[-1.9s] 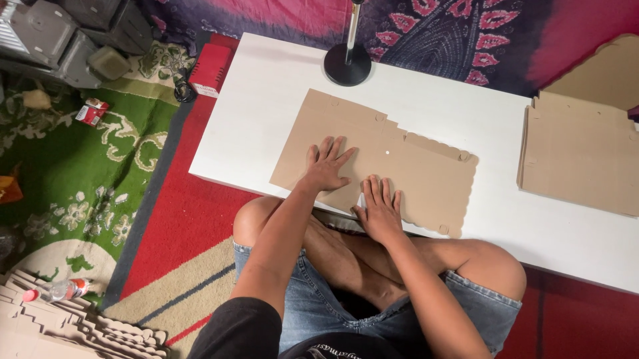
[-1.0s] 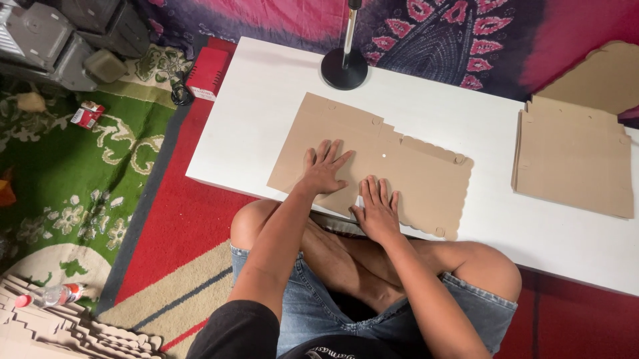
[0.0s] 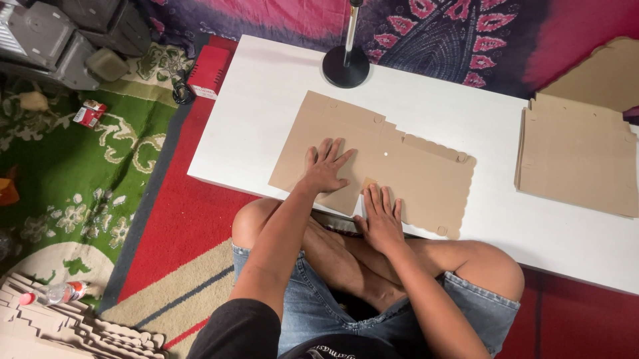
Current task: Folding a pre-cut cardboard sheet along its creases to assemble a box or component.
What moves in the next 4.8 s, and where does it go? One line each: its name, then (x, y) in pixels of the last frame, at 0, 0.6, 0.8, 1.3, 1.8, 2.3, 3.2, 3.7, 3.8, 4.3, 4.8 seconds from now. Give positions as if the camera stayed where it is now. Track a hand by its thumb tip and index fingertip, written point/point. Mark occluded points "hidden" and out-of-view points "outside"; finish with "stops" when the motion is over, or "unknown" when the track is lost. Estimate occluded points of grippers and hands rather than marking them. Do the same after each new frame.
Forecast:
left hand: (348, 182)/(352, 150) (348, 182)/(352, 150) (349, 182)/(352, 150) (348, 182)/(352, 150) (349, 182)/(352, 150) (348, 182)/(352, 150) (348, 181)/(352, 150) (349, 183)/(352, 158) (348, 182)/(349, 160) (361, 211)/(362, 188) (364, 219)/(357, 190)
right hand: (355, 214)/(365, 190) (352, 203)/(362, 179) (354, 213)/(364, 189) (351, 198)/(361, 176) (356, 216)/(366, 193) (350, 197)/(360, 175) (350, 197)/(360, 174) (360, 228)/(368, 201) (361, 232)/(368, 205) (380, 215)/(380, 199) (378, 209)/(387, 183)

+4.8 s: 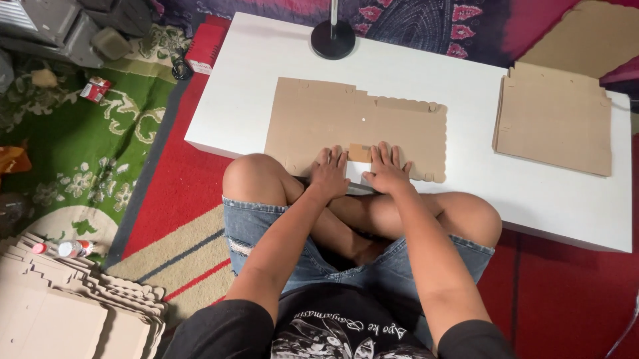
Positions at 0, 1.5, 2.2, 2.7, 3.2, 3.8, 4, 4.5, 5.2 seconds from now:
left hand: (350, 180)/(344, 153) (369, 177)/(366, 155) (369, 176)/(361, 153) (368, 177)/(362, 152) (367, 165)/(361, 142) (371, 179)/(363, 155) (370, 168)/(362, 145) (372, 181)/(363, 158) (373, 182)/(364, 158)
right hand: (363, 170)/(372, 146) (387, 141)/(391, 125) (384, 144)/(390, 126) stops

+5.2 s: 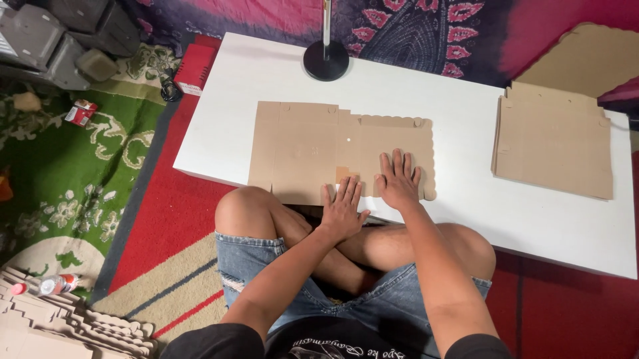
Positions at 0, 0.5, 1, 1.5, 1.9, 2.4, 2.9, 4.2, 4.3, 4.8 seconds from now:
left hand: (370, 210)/(360, 184) (368, 188)/(358, 166) (368, 198)/(357, 173) (367, 205)/(357, 180) (366, 187)/(354, 164) (368, 201)/(358, 178) (368, 195)/(357, 171) (368, 202)/(359, 178) (367, 194)/(359, 172) (369, 207)/(361, 181)

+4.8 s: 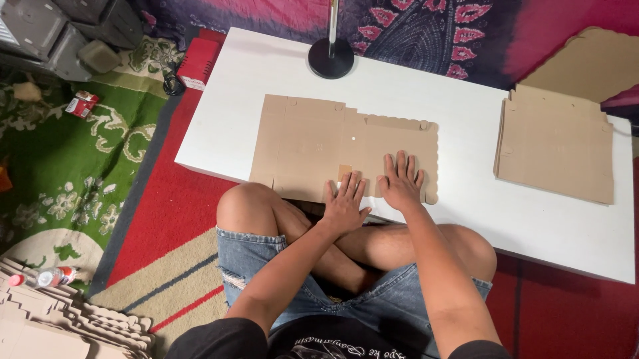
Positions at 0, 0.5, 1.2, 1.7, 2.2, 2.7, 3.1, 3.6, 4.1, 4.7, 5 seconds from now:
left hand: (371, 207)/(364, 180) (366, 189)/(359, 165) (368, 195)/(360, 171) (369, 205)/(360, 178) (370, 192)/(360, 168) (370, 207)/(359, 182) (368, 190)/(357, 167) (367, 203)/(356, 179) (362, 188)/(349, 166) (368, 191)/(360, 167) (371, 204)/(364, 178)

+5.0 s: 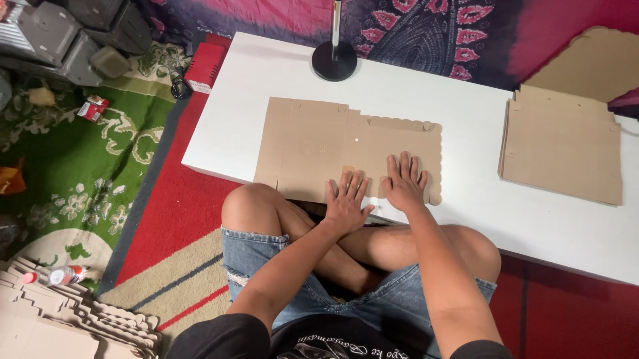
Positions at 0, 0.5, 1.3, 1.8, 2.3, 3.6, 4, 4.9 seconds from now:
left hand: (374, 205)/(367, 179) (373, 196)/(369, 173) (372, 201)/(365, 176) (374, 205)/(363, 179) (373, 193)/(361, 169) (373, 196)/(363, 171) (373, 192)/(365, 168) (374, 198)/(365, 173)

